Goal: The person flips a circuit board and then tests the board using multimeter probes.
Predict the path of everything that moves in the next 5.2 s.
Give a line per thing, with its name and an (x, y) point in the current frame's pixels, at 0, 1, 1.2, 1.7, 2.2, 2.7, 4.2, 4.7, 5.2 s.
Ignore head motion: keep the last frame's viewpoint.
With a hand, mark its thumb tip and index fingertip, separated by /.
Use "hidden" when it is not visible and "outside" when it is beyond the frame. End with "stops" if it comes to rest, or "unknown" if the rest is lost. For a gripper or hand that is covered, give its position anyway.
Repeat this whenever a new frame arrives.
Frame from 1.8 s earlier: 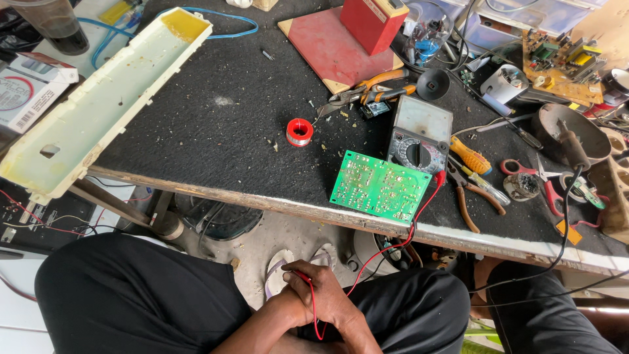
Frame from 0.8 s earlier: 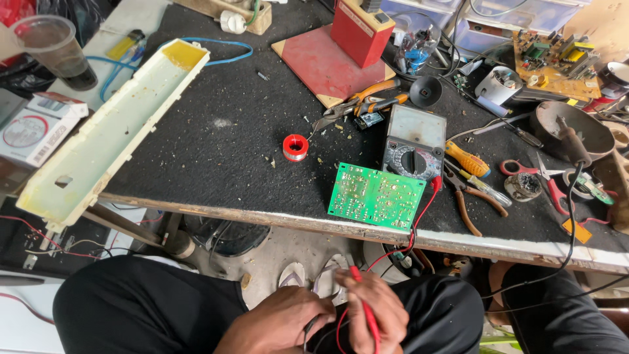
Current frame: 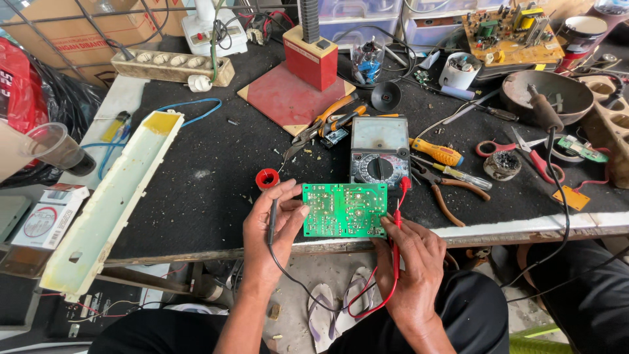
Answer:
green circuit board: (344, 210) (330, 197) (329, 199) stops
red multimeter probe: (396, 241) (355, 245) (347, 234) (344, 235) (342, 233) (348, 228) (353, 230) (355, 226) (350, 228)
right hand: (375, 238)/(384, 222) (338, 227)/(333, 213) (339, 227)/(335, 212) (331, 227)/(330, 219) (331, 224)/(329, 216) (335, 221)/(333, 213) (336, 218)/(334, 211) (341, 216)/(340, 210) (337, 220)/(334, 211)

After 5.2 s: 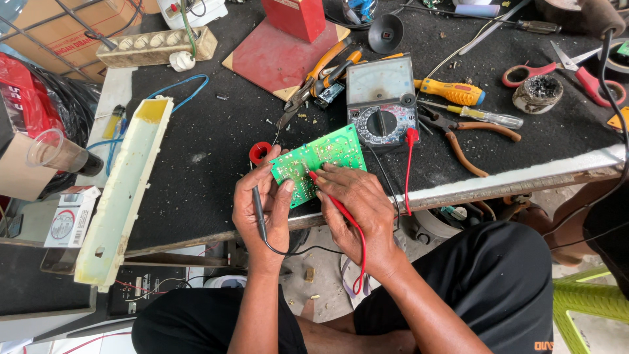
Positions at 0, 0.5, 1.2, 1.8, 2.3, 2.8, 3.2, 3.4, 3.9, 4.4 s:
red multimeter probe: (333, 199) (327, 200) (327, 201) (334, 199) (339, 211) (338, 205) (339, 204) stops
right hand: (317, 192)/(312, 184) (314, 193)/(310, 186) (313, 194)/(310, 187) (319, 191)/(314, 185) (325, 201)/(320, 196) (322, 196)/(319, 190) (322, 195)/(319, 189) (328, 192)/(325, 186) stops

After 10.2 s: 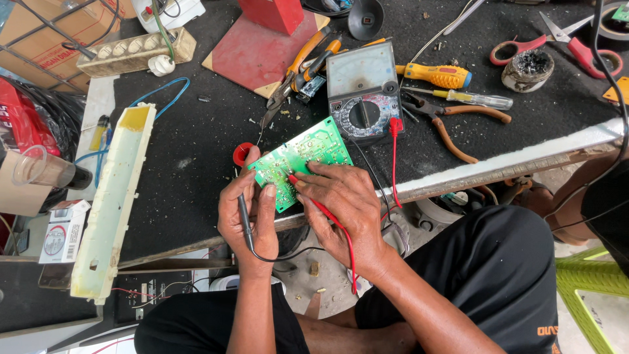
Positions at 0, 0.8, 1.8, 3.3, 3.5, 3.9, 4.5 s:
red multimeter probe: (316, 203) (315, 203) (312, 209) (307, 214) (307, 214) (323, 210) (325, 208)
right hand: (298, 196)/(294, 191) (300, 194)/(293, 192) (296, 203)/(289, 199) (291, 207)/(284, 204) (291, 208)/(283, 204) (306, 203)/(301, 199) (308, 200)/(305, 197)

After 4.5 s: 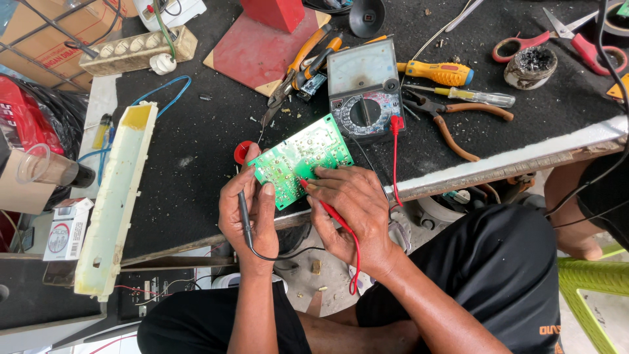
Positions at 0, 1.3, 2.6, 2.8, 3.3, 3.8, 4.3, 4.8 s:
red multimeter probe: (325, 206) (341, 192) (352, 192) stops
right hand: (309, 198)/(305, 195) (329, 183)/(326, 178) (335, 178)/(334, 177) stops

